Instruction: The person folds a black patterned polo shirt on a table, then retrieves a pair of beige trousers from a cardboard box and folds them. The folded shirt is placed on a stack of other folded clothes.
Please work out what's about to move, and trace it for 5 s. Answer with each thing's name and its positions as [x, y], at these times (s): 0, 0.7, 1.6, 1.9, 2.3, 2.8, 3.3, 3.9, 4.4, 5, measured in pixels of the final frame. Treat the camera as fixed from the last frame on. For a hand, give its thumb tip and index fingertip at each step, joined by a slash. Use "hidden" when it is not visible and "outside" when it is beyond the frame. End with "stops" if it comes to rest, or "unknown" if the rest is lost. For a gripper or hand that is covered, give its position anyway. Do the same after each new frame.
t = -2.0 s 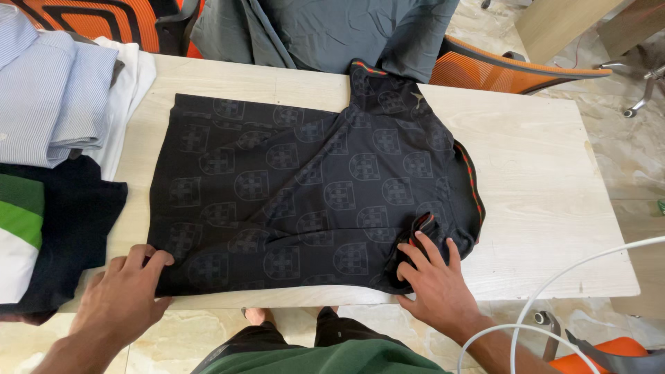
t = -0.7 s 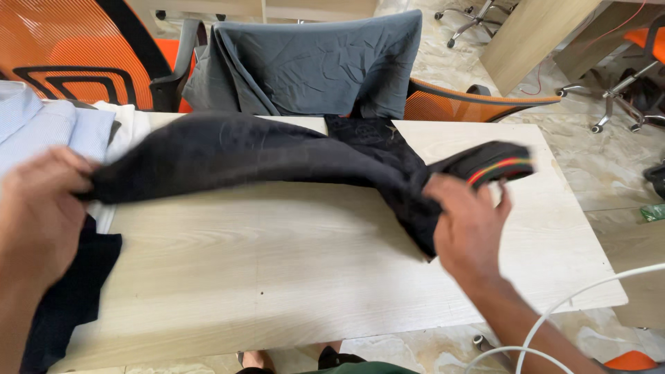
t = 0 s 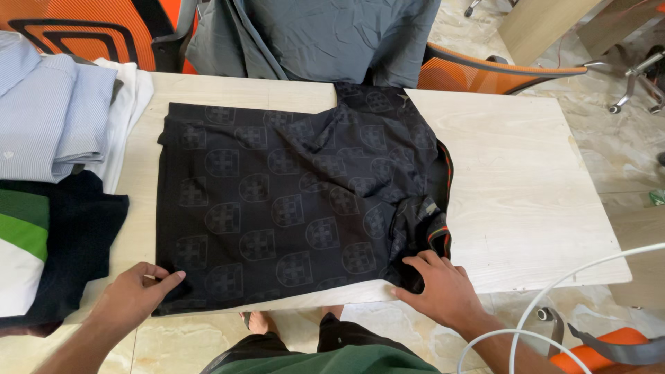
black patterned polo shirt: [303, 199] [304, 203] [312, 180] [312, 179] [313, 177] [311, 180] [307, 184] [310, 186] [309, 183] [309, 170]
left hand: [178, 280]/[160, 283] [180, 275]/[160, 250] [247, 244]/[229, 178] [249, 241]/[226, 183] [263, 257]/[257, 221] [232, 272]/[211, 237] [195, 276]/[139, 270] [170, 282]/[162, 292] [159, 257]/[145, 252] [155, 198]/[150, 192]
right hand: [396, 291]/[408, 259] [457, 251]/[465, 237] [413, 158]/[415, 148] [405, 173]/[406, 165] [388, 210]/[394, 178] [396, 254]/[401, 224] [419, 262]/[455, 239] [434, 271]/[447, 286] [456, 235]/[459, 232] [457, 184]/[449, 182]

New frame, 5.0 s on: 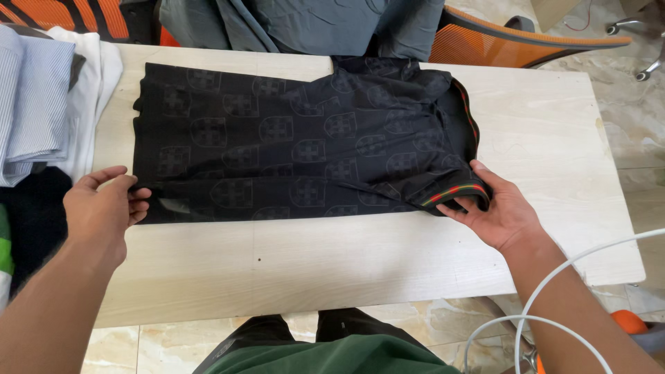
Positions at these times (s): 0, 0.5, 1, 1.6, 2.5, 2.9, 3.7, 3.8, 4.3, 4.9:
black patterned polo shirt: [308, 149] [305, 136] [309, 135] [307, 133] [305, 135] [307, 133] [316, 132] stops
left hand: [131, 180]/[125, 172] [142, 153]/[141, 151] [142, 156]/[142, 155] [163, 147]/[129, 145] [210, 191]/[198, 182] [230, 211]/[215, 202] [233, 221]/[212, 200] [232, 220]/[211, 201] [231, 217]/[211, 199] [362, 216]/[363, 202]
right hand: [478, 168]/[468, 164] [467, 131]/[463, 134] [460, 119]/[455, 120] [446, 117]/[454, 114] [428, 179]/[457, 161] [428, 194]/[451, 171] [465, 188]/[461, 189] [461, 193]/[464, 192] [460, 195]/[478, 178] [459, 181]/[464, 182]

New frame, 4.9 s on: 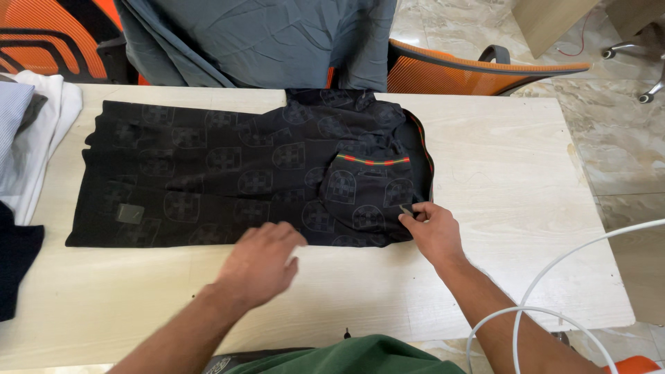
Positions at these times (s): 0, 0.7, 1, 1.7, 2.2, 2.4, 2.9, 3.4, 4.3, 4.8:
black patterned polo shirt: [256, 178] [243, 168] [239, 169] [247, 170] [246, 171] [248, 173] [248, 174] [249, 179] [256, 176] [259, 177]
left hand: [292, 260]/[296, 244] [324, 190]/[317, 164] [331, 180]/[314, 160] [319, 166]/[298, 143] [266, 211]/[254, 179] [240, 210]/[232, 198] [219, 195]/[210, 197] [164, 219]/[155, 222] [206, 231]/[161, 211] [324, 227]/[327, 203]
right hand: [400, 216]/[408, 216] [390, 191]/[390, 189] [386, 212]/[384, 187] [393, 204]/[406, 191] [397, 208]/[408, 192] [401, 212]/[411, 196] [401, 212]/[412, 198] [403, 211]/[415, 191] [372, 180]/[373, 167] [388, 179]/[387, 158]

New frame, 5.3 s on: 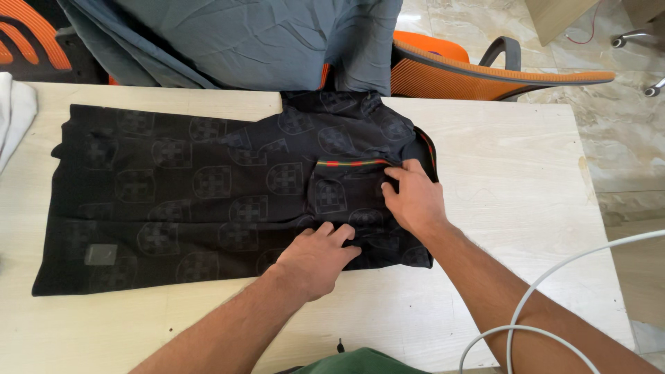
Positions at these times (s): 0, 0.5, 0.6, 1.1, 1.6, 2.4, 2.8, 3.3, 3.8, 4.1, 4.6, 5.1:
black patterned polo shirt: [241, 195] [243, 195] [239, 195] [241, 192] [244, 197] [235, 205] [233, 218] [232, 234] [230, 234] [231, 240] [237, 239] [238, 237]
left hand: [328, 275]/[355, 252] [340, 236]/[352, 211] [336, 228]/[345, 189] [333, 229]/[341, 181] [242, 239]/[230, 202] [157, 276]/[129, 244] [158, 294]/[129, 261] [157, 312]/[127, 279] [131, 295]/[98, 273] [125, 253]/[95, 225] [109, 199]/[89, 167] [92, 194]/[86, 192]
right hand: [385, 186]/[389, 171] [379, 206]/[383, 174] [370, 216]/[371, 185] [362, 232]/[366, 192] [340, 237]/[346, 205] [325, 279]/[325, 254] [330, 298]/[337, 272] [328, 311]/[343, 289] [328, 283]/[343, 289] [319, 248]/[332, 253] [321, 184]/[322, 155] [336, 158]/[334, 149]

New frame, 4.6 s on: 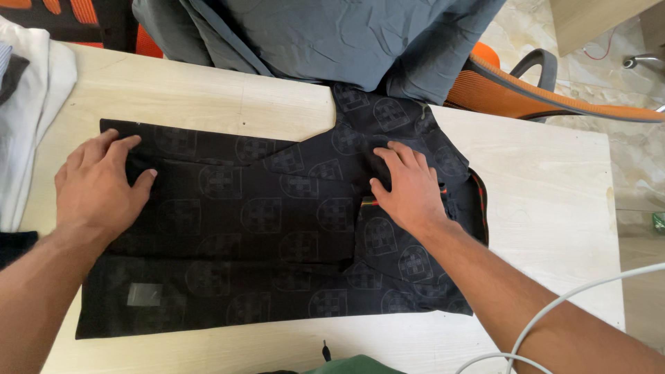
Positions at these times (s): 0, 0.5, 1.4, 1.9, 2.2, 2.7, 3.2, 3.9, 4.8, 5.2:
black patterned polo shirt: [286, 231] [284, 227] [275, 219] [279, 221] [278, 224] [275, 206] [276, 207] [295, 218] stops
left hand: [150, 174]/[129, 137] [127, 165]/[120, 162] [72, 112]/[62, 114] [165, 157]/[143, 101] [182, 153]/[159, 127] [158, 111]/[147, 94] [251, 232]/[236, 195] [297, 205]/[293, 180] [386, 172]/[387, 156] [375, 172]/[373, 159]
right hand: [375, 184]/[379, 153] [388, 157]/[385, 146] [385, 143]/[398, 131] [398, 152]/[413, 114] [396, 144]/[426, 113] [432, 99]/[443, 102] [371, 200]/[382, 180] [374, 255]/[378, 224] [379, 259]/[374, 217] [380, 259]/[375, 217]

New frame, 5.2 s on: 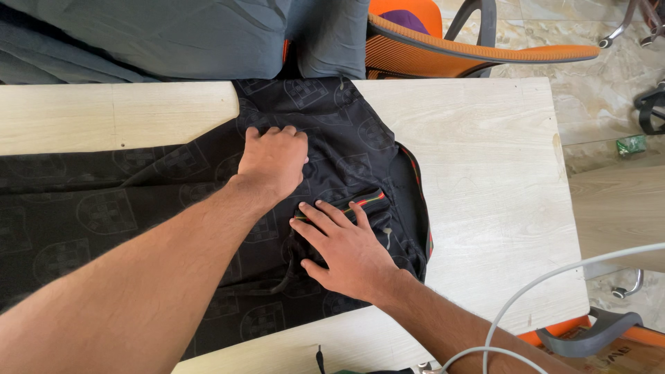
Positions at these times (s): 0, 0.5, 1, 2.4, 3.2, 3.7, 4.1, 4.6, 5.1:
black patterned polo shirt: [208, 239] [209, 240] [204, 245] [184, 242] [179, 236] [151, 241] [146, 242] [157, 239] [152, 232]
left hand: [297, 168]/[293, 154] [293, 149]/[292, 134] [254, 151]/[249, 151] [162, 129]/[159, 131] [71, 146]/[73, 142] [39, 154]/[18, 124] outside [31, 210]/outside [29, 216]/outside
right hand: [306, 266]/[297, 221] [306, 266]/[298, 214] [296, 275]/[286, 231] [227, 286]/[224, 248] [170, 276]/[168, 242] [136, 272]/[140, 243] [129, 275]/[128, 236] [126, 167]/[132, 152] [125, 151]/[131, 114]

